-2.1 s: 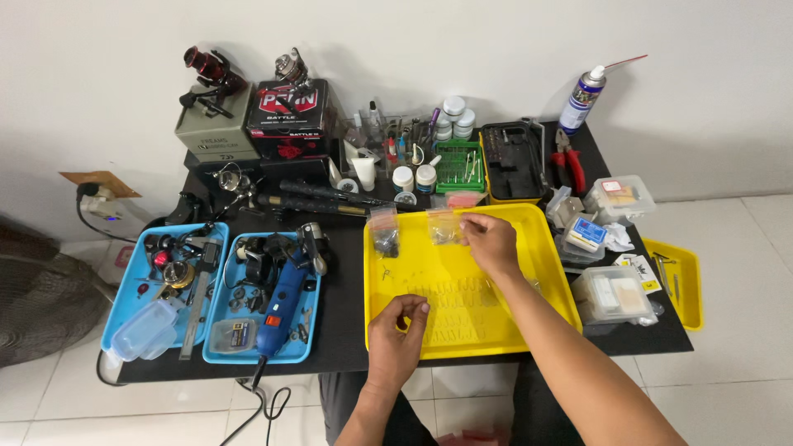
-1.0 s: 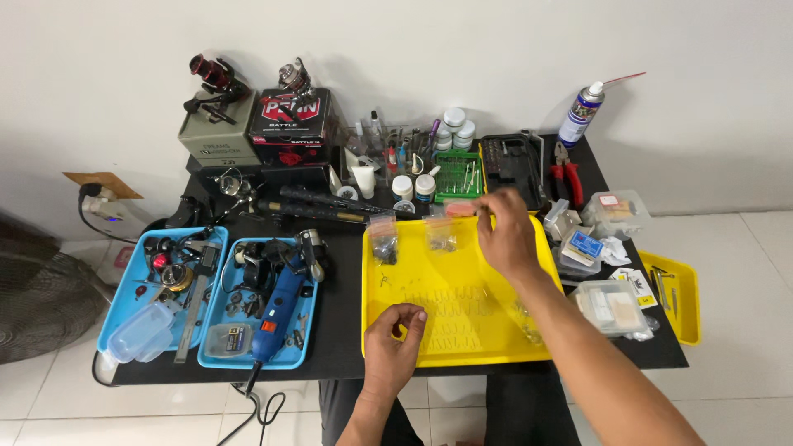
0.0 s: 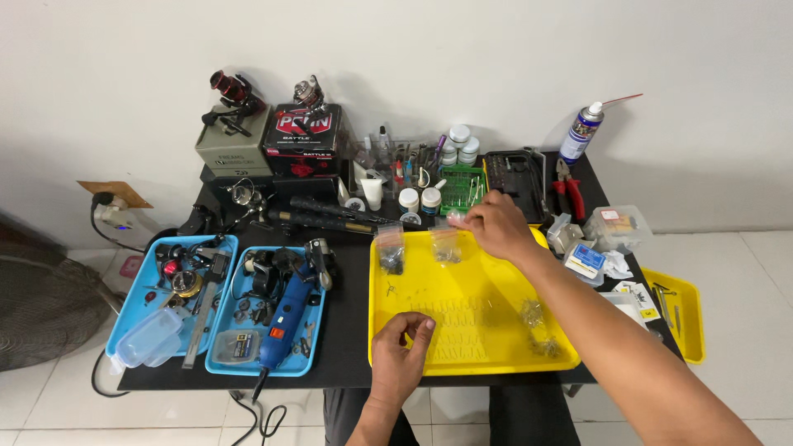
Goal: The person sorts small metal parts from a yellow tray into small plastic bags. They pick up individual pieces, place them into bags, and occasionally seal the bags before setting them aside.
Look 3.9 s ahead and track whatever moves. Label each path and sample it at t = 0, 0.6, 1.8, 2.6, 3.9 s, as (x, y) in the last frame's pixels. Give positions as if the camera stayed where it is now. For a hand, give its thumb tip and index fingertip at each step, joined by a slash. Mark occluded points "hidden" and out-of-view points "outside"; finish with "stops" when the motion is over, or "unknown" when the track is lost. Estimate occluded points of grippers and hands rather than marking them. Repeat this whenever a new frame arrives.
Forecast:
small clear zip bag: hidden hidden (465, 216) (470, 218) (470, 333)
left hand: (430, 322)/(427, 326) (429, 319)/(427, 324) (427, 318)/(425, 324) (424, 317)/(428, 323) (464, 329)/(450, 306)
right hand: (469, 217)/(469, 224) (458, 221)/(455, 221) (471, 219)/(479, 219) (471, 216)/(479, 215) (493, 344)/(495, 346)

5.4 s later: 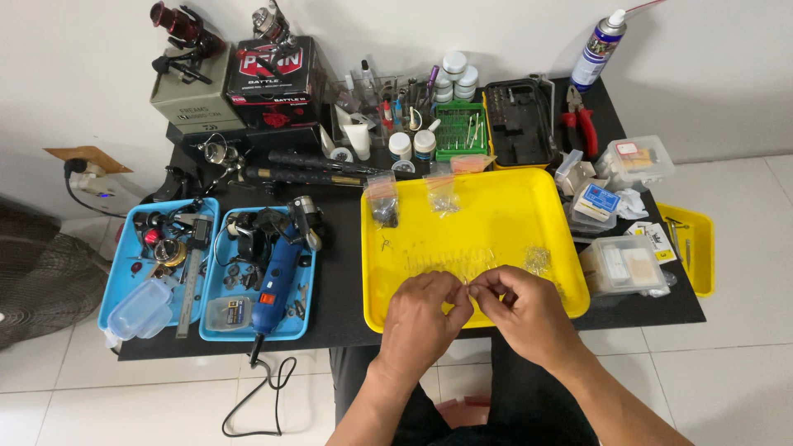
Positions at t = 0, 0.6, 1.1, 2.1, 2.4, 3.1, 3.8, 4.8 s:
small clear zip bag: (468, 291) (479, 290) (483, 282) (481, 287) (482, 291) (480, 298) (473, 267) (448, 270)
left hand: (463, 292)/(452, 302) (473, 316)/(466, 272) (486, 294)/(487, 264) (490, 298)/(485, 274) (500, 306)/(488, 277) (491, 313)/(486, 282) (475, 274)/(472, 252) (467, 280)/(455, 264)
right hand: (472, 293)/(472, 289) (481, 291)/(486, 289) (480, 286)/(491, 273) (481, 290)/(479, 255) (477, 288)/(480, 245) (473, 296)/(464, 256) (473, 268)/(462, 241) (490, 239)/(489, 244)

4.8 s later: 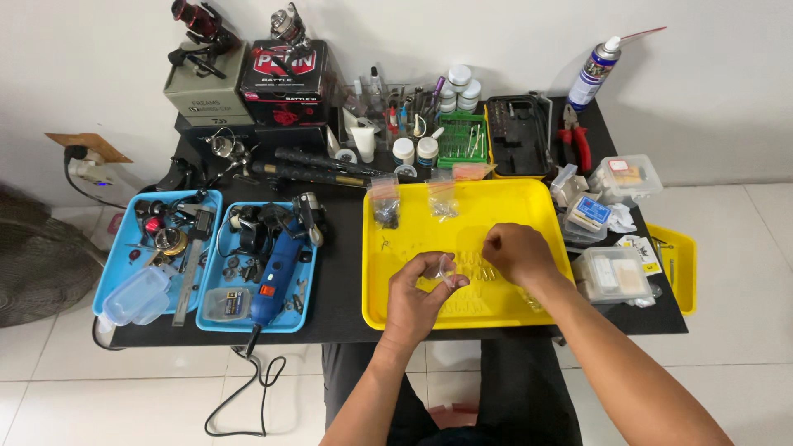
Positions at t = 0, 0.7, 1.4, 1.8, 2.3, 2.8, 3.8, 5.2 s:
small clear zip bag: (446, 269) (450, 271) (427, 271) (432, 273) (440, 270) (431, 279) (433, 277) (453, 267)
left hand: (465, 279)/(453, 263) (469, 277)/(459, 256) (450, 271)/(441, 247) (449, 277)/(447, 252) (459, 270)/(453, 259) (446, 288)/(438, 260) (454, 267)/(447, 274) (470, 289)/(457, 269)
right hand: (487, 242)/(485, 247) (468, 254)/(461, 257) (481, 252)/(480, 259) (476, 234)/(470, 233) (453, 259)/(448, 256) (479, 252)/(477, 255) (441, 269)/(435, 264) (463, 280)/(458, 275)

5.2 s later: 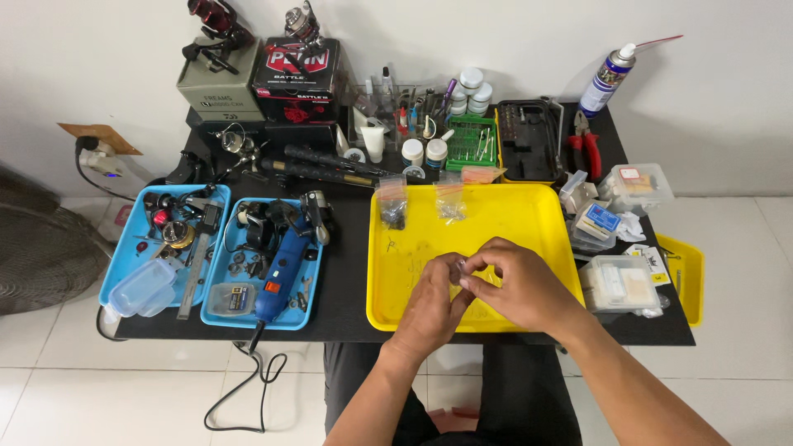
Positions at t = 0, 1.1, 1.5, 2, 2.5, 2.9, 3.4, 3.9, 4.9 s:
small clear zip bag: (460, 268) (428, 277) (432, 277) (449, 276) (425, 274) (427, 275) (439, 277) (431, 275) (432, 273)
left hand: (477, 291)/(463, 270) (444, 279)/(439, 267) (451, 284)/(442, 269) (468, 288)/(457, 273) (442, 278)/(434, 261) (444, 282)/(438, 263) (457, 288)/(449, 270) (448, 284)/(441, 267) (450, 285)/(441, 268)
right hand: (470, 281)/(465, 276) (476, 250)/(474, 258) (467, 240)/(467, 242) (457, 263)/(450, 262) (474, 249)/(477, 246) (466, 251)/(468, 270) (454, 252)/(448, 252) (462, 247)/(465, 252) (437, 253)/(432, 255)

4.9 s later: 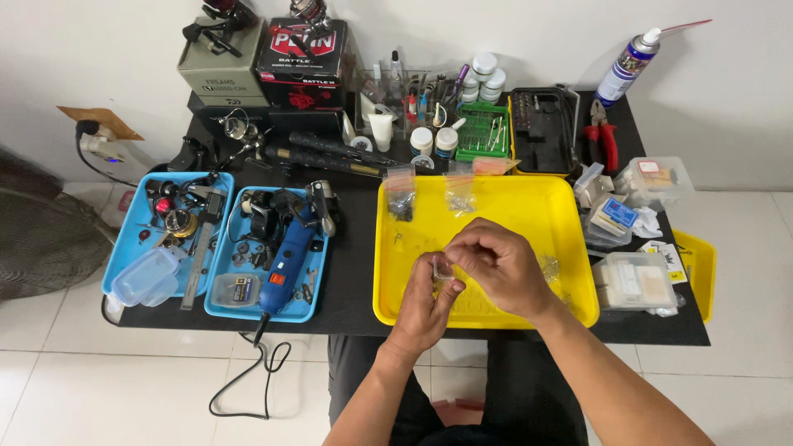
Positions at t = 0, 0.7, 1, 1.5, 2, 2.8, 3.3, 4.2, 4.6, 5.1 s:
small clear zip bag: (441, 269) (420, 265) (423, 266) (436, 268) (436, 267) (423, 265) (435, 267) (414, 265) (421, 266) (428, 264)
left hand: (460, 282)/(450, 264) (433, 268)/(429, 250) (439, 269)/(434, 252) (453, 275)/(446, 256) (452, 276)/(445, 260) (437, 270)/(431, 252) (453, 277)/(442, 259) (425, 267)/(424, 250) (436, 267)/(433, 251) (447, 270)/(438, 258)
right hand: (449, 250)/(443, 251) (467, 243)/(463, 259) (457, 245)/(459, 257) (459, 231)/(452, 239) (443, 250)/(441, 258) (446, 245)/(445, 252) (439, 250)/(432, 253) (441, 251)/(444, 261) (436, 225)/(433, 229) (438, 243)/(430, 247)

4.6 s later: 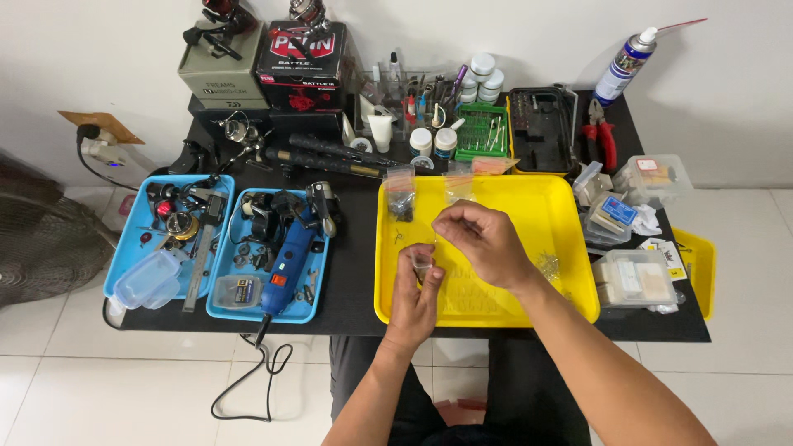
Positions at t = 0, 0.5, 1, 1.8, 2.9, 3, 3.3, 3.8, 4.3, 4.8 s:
small clear zip bag: (421, 265) (428, 263) (405, 257) (430, 262) (402, 259) (403, 259) (422, 264) (423, 262) (386, 257) (407, 260)
left hand: (436, 266)/(432, 250) (447, 269)/(438, 256) (414, 259)/(414, 242) (449, 270)/(438, 257) (412, 260)/(412, 243) (414, 260)/(415, 244) (438, 265)/(431, 249) (441, 265)/(433, 253) (396, 258)/(399, 239) (420, 261)/(416, 247)
right hand: (435, 223)/(432, 228) (437, 241)/(429, 246) (437, 244)/(436, 255) (434, 242)/(429, 242) (429, 258)/(429, 257) (429, 248)/(427, 249) (433, 223)/(429, 226) (435, 240)/(425, 247) (424, 248)/(423, 258) (417, 231)/(421, 230)

